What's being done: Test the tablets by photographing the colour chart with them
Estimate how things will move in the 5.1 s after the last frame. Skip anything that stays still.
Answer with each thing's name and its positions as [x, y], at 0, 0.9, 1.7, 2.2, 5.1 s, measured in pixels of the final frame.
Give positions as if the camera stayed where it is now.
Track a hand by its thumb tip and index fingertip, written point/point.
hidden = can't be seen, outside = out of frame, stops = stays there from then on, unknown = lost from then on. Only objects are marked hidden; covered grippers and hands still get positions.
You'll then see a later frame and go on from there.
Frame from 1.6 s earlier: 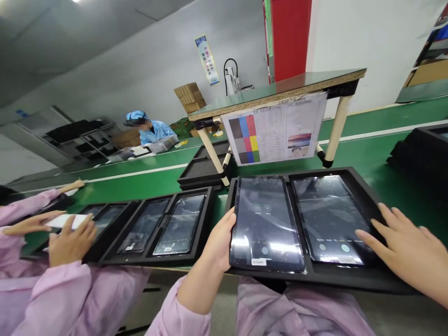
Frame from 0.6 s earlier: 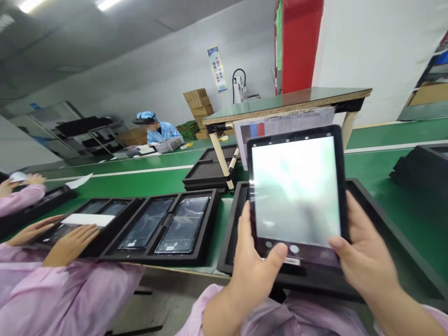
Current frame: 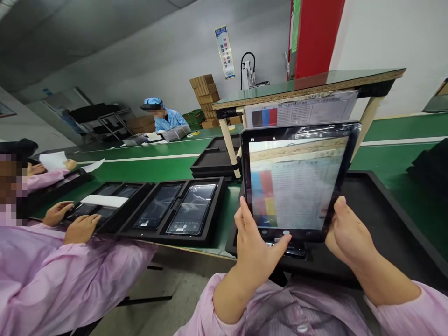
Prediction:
black foam tray: [364, 229] [364, 229] [364, 229] [364, 229] [311, 217]
black tablet: [290, 252] [290, 252] [290, 252] [290, 252] [276, 212]
black tablet: [294, 183] [287, 195] [355, 225] [356, 226] [361, 222]
left hand: [265, 233]/[222, 199] [226, 218]/[222, 199] [284, 207]/[278, 198] [268, 212]/[270, 194] unknown
right hand: [319, 195]/[290, 197] [318, 203]/[288, 197] [413, 172]/[364, 165] [351, 206]/[326, 202] outside/[408, 246]

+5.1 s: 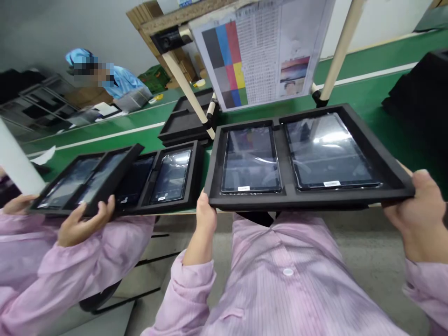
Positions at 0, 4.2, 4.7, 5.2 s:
black foam tray: [87, 182] [87, 182] [141, 162] [88, 171]
black tablet: [70, 182] [70, 182] [124, 165] [99, 179]
black tablet: [102, 179] [102, 179] [155, 160] [99, 164]

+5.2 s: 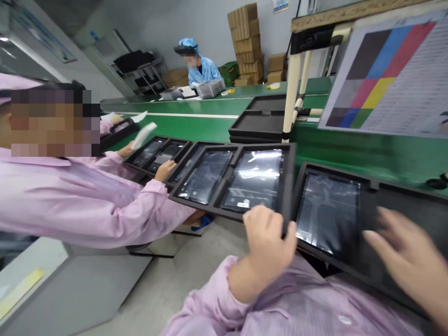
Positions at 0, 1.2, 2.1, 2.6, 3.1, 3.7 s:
black foam tray: [231, 179] [413, 230] outside stops
black tablet: [206, 175] [337, 215] [341, 215] [427, 170] [437, 171] [431, 172]
black tablet: [255, 180] outside outside stops
left hand: [271, 225]/[266, 233] [264, 222]/[266, 217] [274, 217]/[270, 215] [340, 227]/[291, 176] [338, 222]/[300, 181] [344, 226]/[293, 181]

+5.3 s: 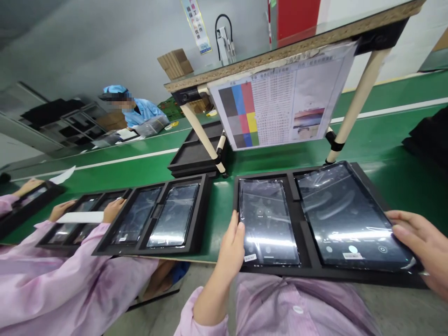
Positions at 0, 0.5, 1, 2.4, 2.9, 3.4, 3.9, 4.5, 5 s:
black tablet: [350, 217] [351, 197] [278, 173] [285, 217] [337, 216] stops
left hand: [222, 221]/[218, 212] [256, 248]/[247, 212] [258, 230]/[208, 203] [210, 222]/[208, 201] [260, 212]/[253, 195] [295, 223]/[283, 204] [235, 231]/[239, 222] [244, 235]/[249, 222] [223, 229]/[221, 215]
right hand: [360, 216]/[355, 211] [355, 226]/[372, 176] [308, 186]/[275, 179] [328, 215]/[310, 167] [390, 181]/[343, 157] [359, 186]/[339, 177] [347, 219]/[323, 210] [358, 220]/[336, 223] unknown

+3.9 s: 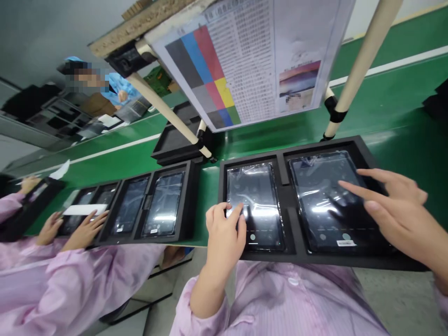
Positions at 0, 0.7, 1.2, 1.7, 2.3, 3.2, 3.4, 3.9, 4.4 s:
black foam tray: [146, 204] [146, 204] [146, 204] [147, 201] [198, 237] [289, 204] [284, 205] [299, 261] [299, 261]
black tablet: [130, 205] [130, 205] [130, 205] [131, 202] [178, 217] [250, 198] [256, 197] [249, 201] [254, 172]
black tablet: [164, 203] [164, 203] [164, 203] [164, 196] [241, 228] [341, 202] [342, 201] [365, 210] [365, 210]
left hand: [222, 219]/[227, 208] [233, 220]/[238, 207] [210, 216]/[209, 202] [171, 218]/[167, 225] [188, 250]/[190, 243] [202, 226]/[207, 214] [205, 228]/[208, 213] [205, 228]/[211, 210] [219, 240]/[172, 194]
right hand: [343, 204]/[317, 193] [356, 205]/[331, 204] unknown

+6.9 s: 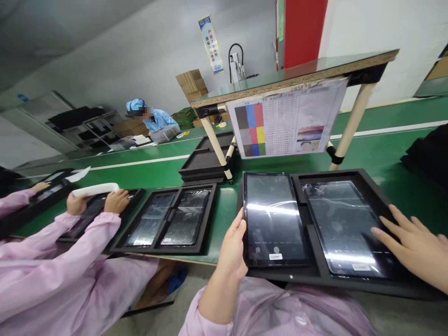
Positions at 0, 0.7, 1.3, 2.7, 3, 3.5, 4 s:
black tablet: [274, 220] [288, 262] stops
black tablet: [346, 229] [362, 229] [295, 189] [287, 187] [290, 219] [330, 228] [362, 227]
left hand: [232, 219]/[230, 209] [238, 233]/[242, 223] [257, 235]/[224, 202] [238, 231]/[221, 211] [221, 223]/[226, 207] [255, 224]/[253, 209] [300, 218]/[294, 214]
right hand: [346, 223]/[350, 227] [357, 225]/[358, 203] [315, 222]/[298, 194] [308, 199]/[278, 201] [331, 219]/[305, 179] [372, 201]/[337, 168] [394, 182]/[353, 172]

